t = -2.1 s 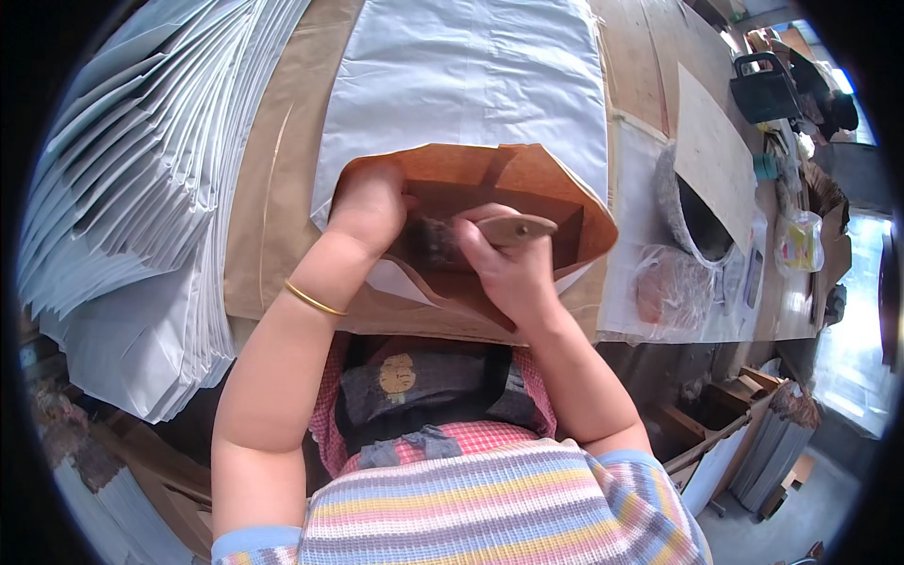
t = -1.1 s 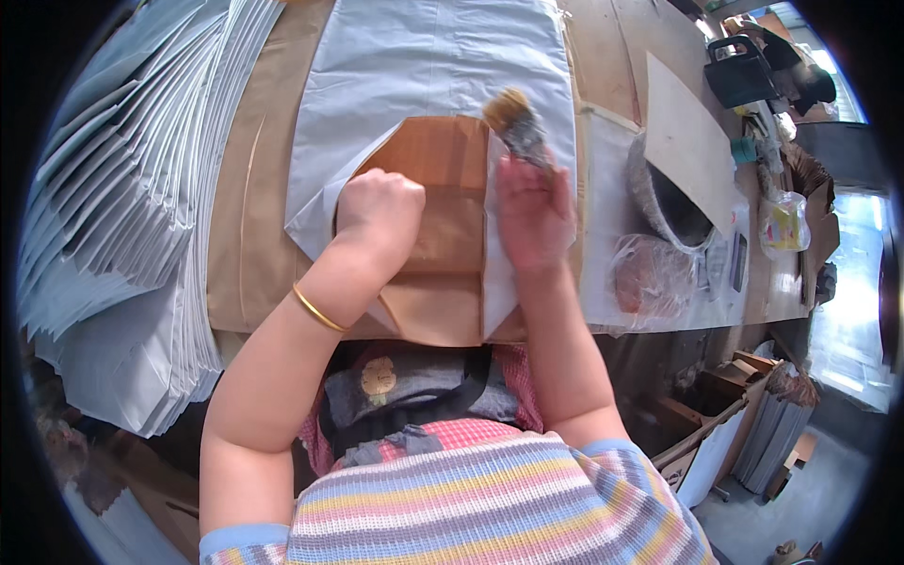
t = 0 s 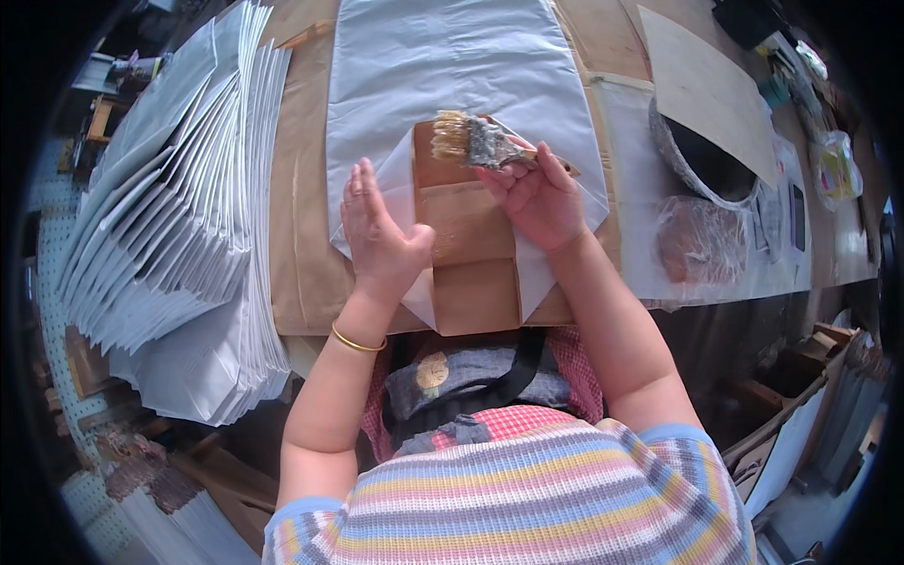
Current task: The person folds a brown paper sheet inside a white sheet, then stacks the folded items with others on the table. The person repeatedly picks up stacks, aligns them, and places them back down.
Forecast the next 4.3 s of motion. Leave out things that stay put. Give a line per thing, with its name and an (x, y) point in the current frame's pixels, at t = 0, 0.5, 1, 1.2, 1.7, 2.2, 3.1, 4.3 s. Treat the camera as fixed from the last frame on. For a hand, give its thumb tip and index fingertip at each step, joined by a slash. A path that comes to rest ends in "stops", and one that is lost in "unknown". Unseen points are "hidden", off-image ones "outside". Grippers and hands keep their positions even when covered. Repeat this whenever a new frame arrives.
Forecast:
white paper bag with brown lining: (459, 113) (460, 113) (443, 112) (439, 117) (444, 121) (448, 124) (443, 120) (442, 117)
glue brush with wooden handle: (490, 144) (485, 148) (502, 164) (536, 216) (518, 262) (509, 228) (534, 128) (535, 280)
left hand: (421, 217)/(368, 160) (412, 301)/(421, 279) (414, 253)/(418, 250) (407, 269)/(412, 265) (424, 221)/(420, 219) (414, 210)/(405, 206) (422, 200)/(422, 200) (425, 232)/(412, 179)
right hand: (544, 144)/(509, 136) (537, 141)/(501, 135) (567, 164)/(529, 152) (599, 210)/(557, 203) (535, 308)/(521, 291) (502, 220)/(504, 217) (579, 147)/(557, 131) (554, 309)/(544, 291)

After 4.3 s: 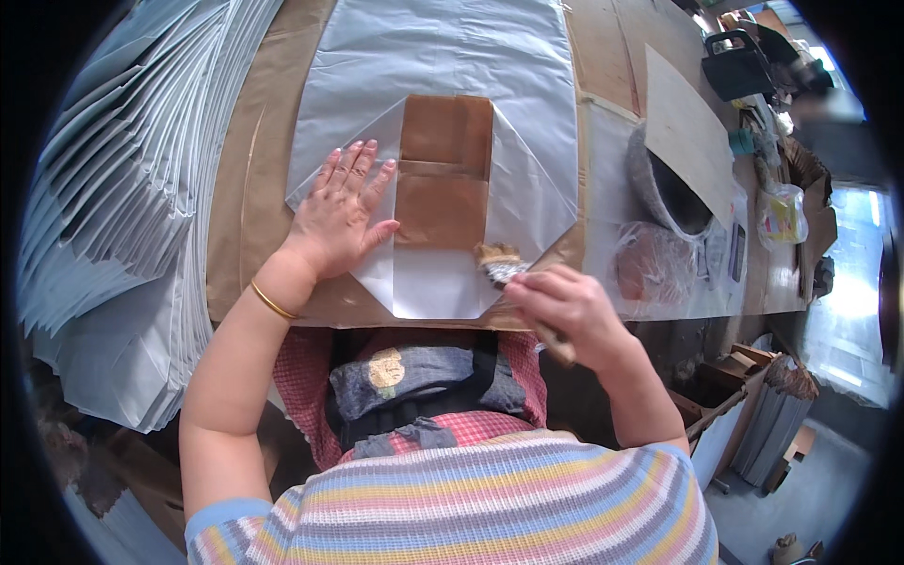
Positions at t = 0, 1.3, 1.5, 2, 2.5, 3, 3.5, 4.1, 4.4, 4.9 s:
glue brush with wooden handle: (517, 287) (464, 340) (559, 173) (491, 116) (415, 133) (542, 198) (678, 249) stops
left hand: (392, 220)/(388, 160) (380, 198)/(394, 170) (375, 196)/(394, 166) (376, 199)/(377, 166) (381, 198)/(366, 177) (369, 199)/(360, 180) (360, 169)/(361, 135) (346, 195)/(354, 182) (353, 255)/(379, 231) (350, 291)/(365, 267)
right hand: (527, 317)/(522, 298) (478, 368)/(480, 351) (567, 175)/(564, 174) (488, 115)/(491, 108) (429, 112)/(425, 116) (563, 205)/(564, 178) (604, 265)/(611, 235) (529, 223)/(520, 202) (525, 265)/(499, 227) (510, 299)/(509, 275)

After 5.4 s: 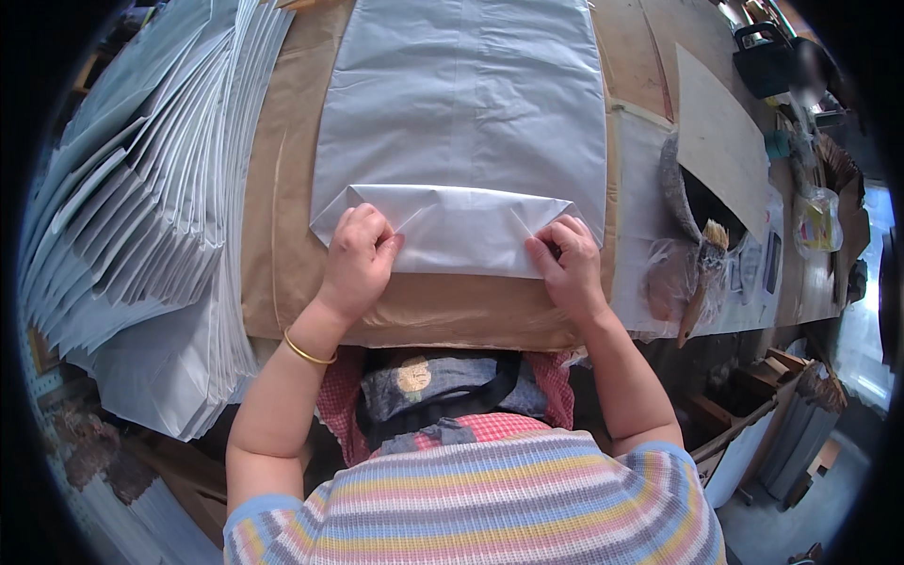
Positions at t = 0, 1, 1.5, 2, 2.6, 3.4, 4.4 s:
white paper bag with brown lining: (463, 120) (466, 86) (468, 68) (468, 68) (468, 68) (468, 68) (461, 57)
left hand: (396, 233)/(381, 237) (446, 269)/(413, 195) (342, 286)/(303, 242) (330, 307)/(302, 261) (315, 307)/(297, 254) (312, 320)/(305, 250) (162, 342)/(144, 222)
right hand: (530, 244)/(542, 246) (483, 286)/(517, 222) (536, 304)/(566, 253) (560, 334)/(576, 275) (407, 350)/(374, 317) (379, 357)/(351, 311) (460, 254)/(456, 213)

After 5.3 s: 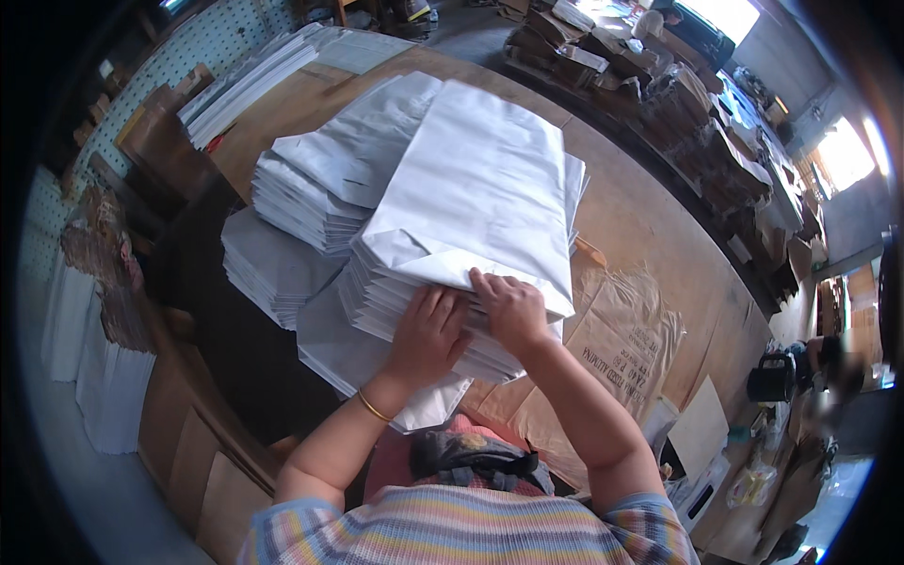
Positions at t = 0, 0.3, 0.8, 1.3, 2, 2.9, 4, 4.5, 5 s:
white paper bag with brown lining: (480, 191) (475, 209) (476, 211) (503, 227) (493, 229) (479, 230) (457, 248) (495, 222) (516, 239)
stack of folded white paper bags: (469, 233) (469, 233) (468, 245) (489, 254) (474, 250) (467, 260) (458, 270) (485, 256) (514, 244)
left hand: (467, 336)/(464, 299) (455, 347)/(457, 315) (453, 347)/(452, 320) (439, 288)/(422, 258) (421, 287)/(395, 254) (410, 324)/(402, 289) (361, 361)/(395, 342) (380, 307)/(399, 311) (456, 345)/(437, 310)
right hand: (498, 300)/(489, 271) (485, 310)/(486, 297) (490, 313)/(485, 289) (473, 340)/(480, 316) (533, 330)/(550, 303) (469, 381)/(461, 350) (461, 347)/(464, 314) (457, 278)/(463, 263) (520, 253)/(502, 264)

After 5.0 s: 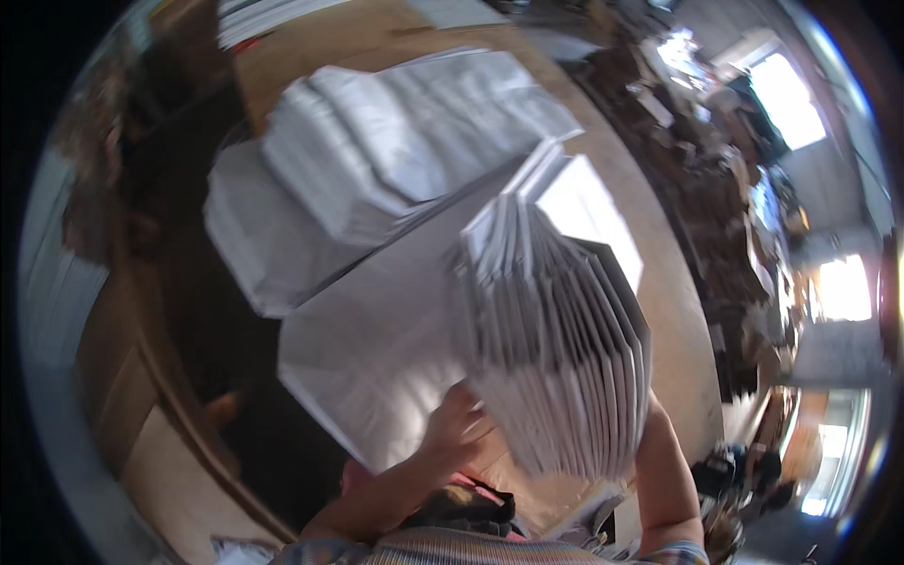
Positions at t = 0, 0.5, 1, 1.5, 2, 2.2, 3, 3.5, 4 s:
white paper bag with brown lining: (571, 311) (621, 373) hidden hidden hidden hidden hidden hidden hidden
stack of folded white paper bags: (554, 304) (612, 373) (661, 370) (628, 396) (628, 396) (625, 397) (609, 388) (596, 398) (622, 400)
left hand: (484, 428)/(465, 372) (575, 375)/(580, 311) (635, 403)/(637, 378) (564, 388)/(547, 360) (570, 409)/(587, 377) (560, 427)/(572, 399) (542, 411)/(538, 377) (520, 403)/(494, 390) (527, 409)/(524, 390)
right hand: (580, 341)/(550, 339) (578, 446)/(601, 389) (624, 405)/(616, 388) (624, 476)/(614, 475) (601, 452)/(616, 445) (582, 451)/(600, 437) (596, 464)/(606, 461) (587, 477)/(586, 480) (543, 490)/(570, 466)

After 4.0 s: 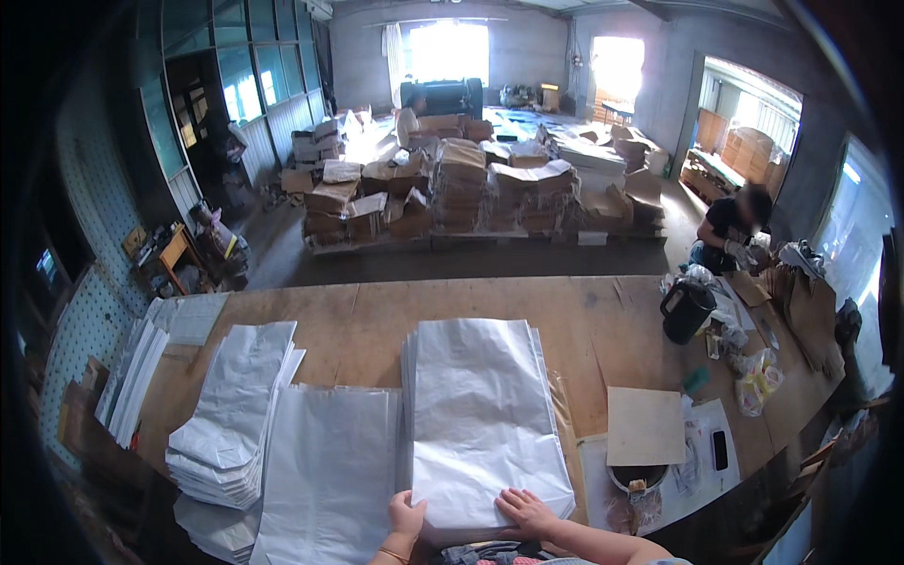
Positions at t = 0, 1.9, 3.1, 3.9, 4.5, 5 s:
left hand: (423, 500)/(412, 491) (416, 467)/(419, 465) (420, 501)/(418, 503) (422, 459)/(419, 455) (421, 509)/(423, 506) (412, 500)/(417, 501)
right hand: (502, 531)/(499, 499) (502, 520)/(504, 513) (565, 488)/(573, 487) (520, 522)/(502, 497) (557, 494)/(565, 491) (575, 489)/(572, 487)

